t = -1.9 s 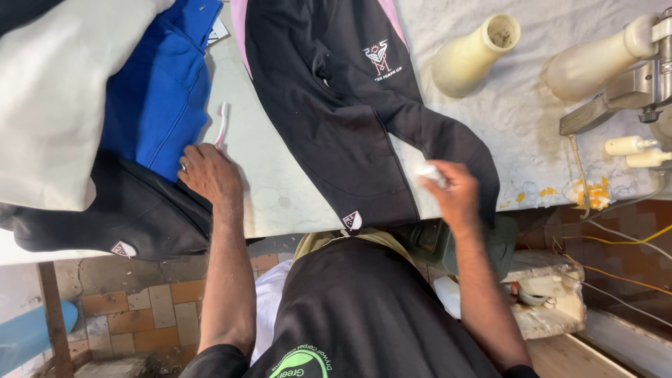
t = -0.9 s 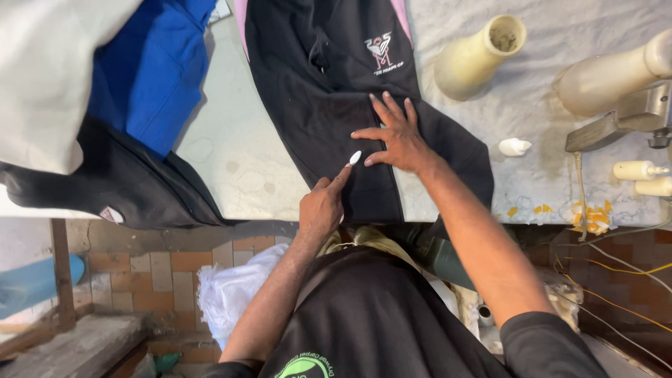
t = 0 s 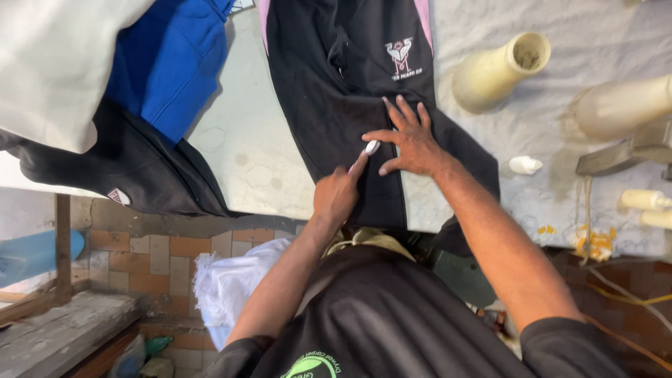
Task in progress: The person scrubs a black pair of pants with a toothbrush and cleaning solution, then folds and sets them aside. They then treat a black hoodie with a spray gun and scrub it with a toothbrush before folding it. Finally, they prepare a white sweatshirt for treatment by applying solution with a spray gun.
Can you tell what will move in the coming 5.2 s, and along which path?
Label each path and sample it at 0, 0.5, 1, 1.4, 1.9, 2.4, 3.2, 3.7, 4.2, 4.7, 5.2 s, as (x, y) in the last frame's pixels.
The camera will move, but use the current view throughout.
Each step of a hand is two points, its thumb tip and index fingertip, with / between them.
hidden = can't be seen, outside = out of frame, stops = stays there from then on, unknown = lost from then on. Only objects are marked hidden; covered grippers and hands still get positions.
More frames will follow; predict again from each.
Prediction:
pink and white toothbrush: (359, 161) (371, 174) (374, 166) (375, 174) (215, 138) (232, 156) stops
black pants with pink panels: (357, 97) (371, 102) (375, 110) (376, 123) (349, 99) (349, 99) (375, 147) (410, 294) (457, 337) (441, 278) (389, 137)
left hand: (343, 184)/(362, 157) (353, 187)/(374, 162) (365, 182)/(381, 162) (367, 191)/(383, 169) (219, 158)/(215, 133) (345, 226)/(337, 230) (262, 284)/(260, 273) (322, 296)/(300, 262) (447, 315)/(460, 306) (498, 339)/(531, 321) outside
right hand: (382, 175)/(366, 137) (396, 181)/(375, 139) (398, 184)/(378, 143) (403, 187)/(383, 149) (369, 183)/(381, 142) (416, 196)/(429, 190) (518, 308)/(528, 297) (451, 315)/(468, 321) (492, 296)/(484, 279) (516, 313)/(517, 274) (477, 287)/(481, 287)

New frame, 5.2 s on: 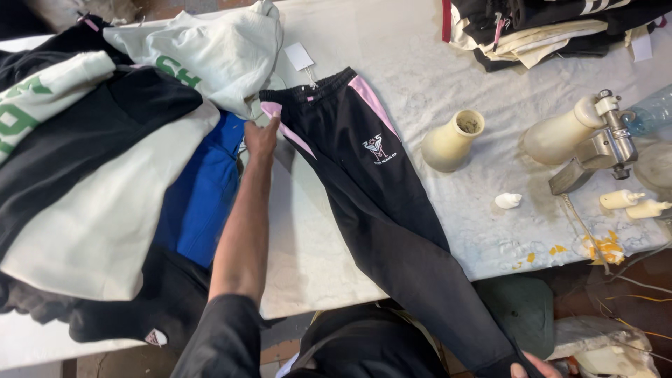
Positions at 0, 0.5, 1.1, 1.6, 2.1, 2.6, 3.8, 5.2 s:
black pants with pink panels: (383, 215) (375, 225) (385, 245) (419, 233) (418, 259) (339, 208) (454, 233) (501, 5)
left hand: (282, 101)/(253, 107) (252, 90)/(248, 73) (330, 133)/(339, 128) (257, 136)/(258, 135) (391, 294)/(401, 261) (336, 264)/(342, 264) (312, 218)/(307, 203) (338, 244)/(337, 239)
right hand: (515, 343)/(519, 342) outside outside outside outside (359, 271)/(361, 233) (569, 274)/(522, 218) (573, 118)/(565, 89)

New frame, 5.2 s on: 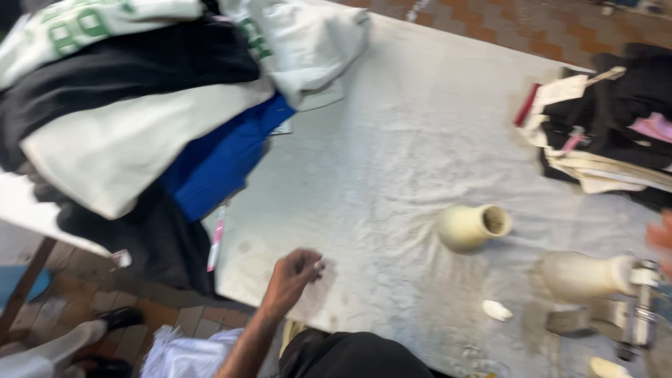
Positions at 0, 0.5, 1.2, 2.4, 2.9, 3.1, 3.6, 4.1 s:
black MIAMI hoodie: (131, 68) (153, 61) (177, 98) (366, 264) (362, 259) (359, 258) (358, 262) (335, 305)
cream white sweatshirt: (126, 142) (126, 142) (126, 142) (272, 215) (271, 215) (220, 146) (154, 121) (154, 121)
left hand: (317, 266)/(318, 260) (126, 107)/(103, 78) (11, 22)/outside (257, 206)/(239, 169) (261, 182)/(255, 175) (188, 87)/(163, 60) (301, 268)/(286, 245) (267, 287)/(275, 269)
right hand: (614, 269)/(623, 234) (378, 369)/(392, 348) (305, 330)/(367, 285) outside (398, 272)/(414, 279) (406, 278)/(405, 287) (391, 308)/(390, 319) outside

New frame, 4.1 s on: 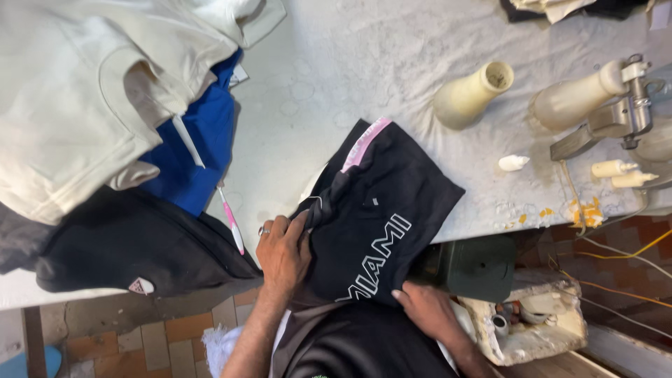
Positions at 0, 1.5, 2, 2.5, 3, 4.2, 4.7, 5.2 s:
black MIAMI hoodie: (373, 220) (374, 306) (399, 234) (354, 179) (351, 178) (346, 181) stops
left hand: (308, 232)/(308, 212) (319, 334)/(318, 309) (278, 158)/(262, 148) (325, 182)/(312, 155) (322, 183)/(305, 159) (371, 190)/(370, 141) (370, 190)/(366, 140) (368, 191)/(358, 142)
right hand: (393, 284)/(402, 284) (464, 295)/(454, 286) (502, 173)/(520, 171) (406, 195)/(416, 174) (380, 167)/(386, 162) (378, 160)/(379, 160) (379, 157)/(379, 158) (422, 209)/(425, 210)

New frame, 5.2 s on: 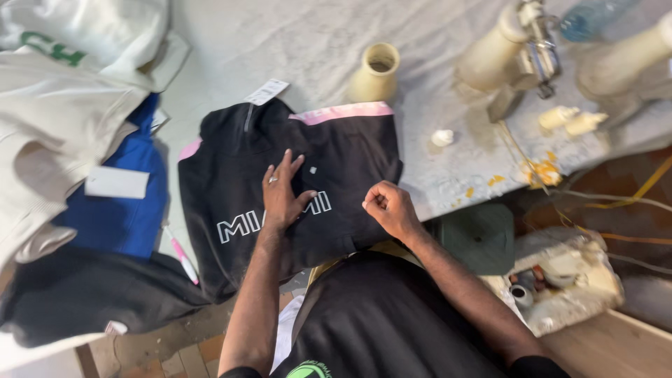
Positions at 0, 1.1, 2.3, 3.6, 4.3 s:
left hand: (315, 194)/(289, 151) (313, 197)/(290, 157) (299, 189)/(280, 163) (293, 187)/(277, 164) (293, 186)/(277, 164)
right hand: (365, 202)/(368, 203) (550, 189)/(553, 189) (544, 188)/(547, 190) (501, 191)/(503, 183) (554, 192)/(558, 189)

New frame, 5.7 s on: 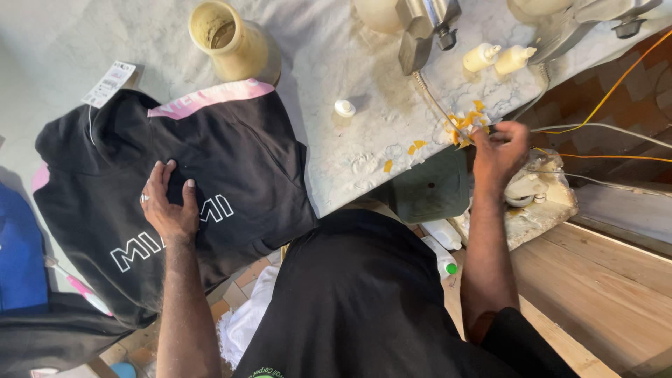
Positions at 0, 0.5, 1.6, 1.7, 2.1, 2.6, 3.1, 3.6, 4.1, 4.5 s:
black MIAMI hoodie: (176, 200) (176, 198) (177, 196) (178, 197) (176, 198) (191, 187) (198, 178) (186, 192) (120, 298) outside
open cream plastic bottle: (235, 44) (235, 44) (235, 44) (235, 44) (235, 44) (235, 44) (235, 44) (212, 32) (160, 107) (160, 107)
left hand: (190, 181)/(160, 162) (190, 181)/(161, 162) (193, 181)/(163, 162) (193, 180)/(164, 161) (196, 180)/(170, 160) (191, 228)/(183, 214) (162, 130)/(140, 132) (179, 174)/(163, 167) (180, 337)/(165, 322) outside
right hand: (479, 128)/(497, 126) (392, 166)/(395, 160) (332, 200)/(330, 200) (334, 202)/(335, 201) (482, 125)/(489, 121) (430, 131)/(427, 146) (245, 112)/(251, 82) (197, 45)/outside (203, 123)/(221, 61) outside/(161, 368)

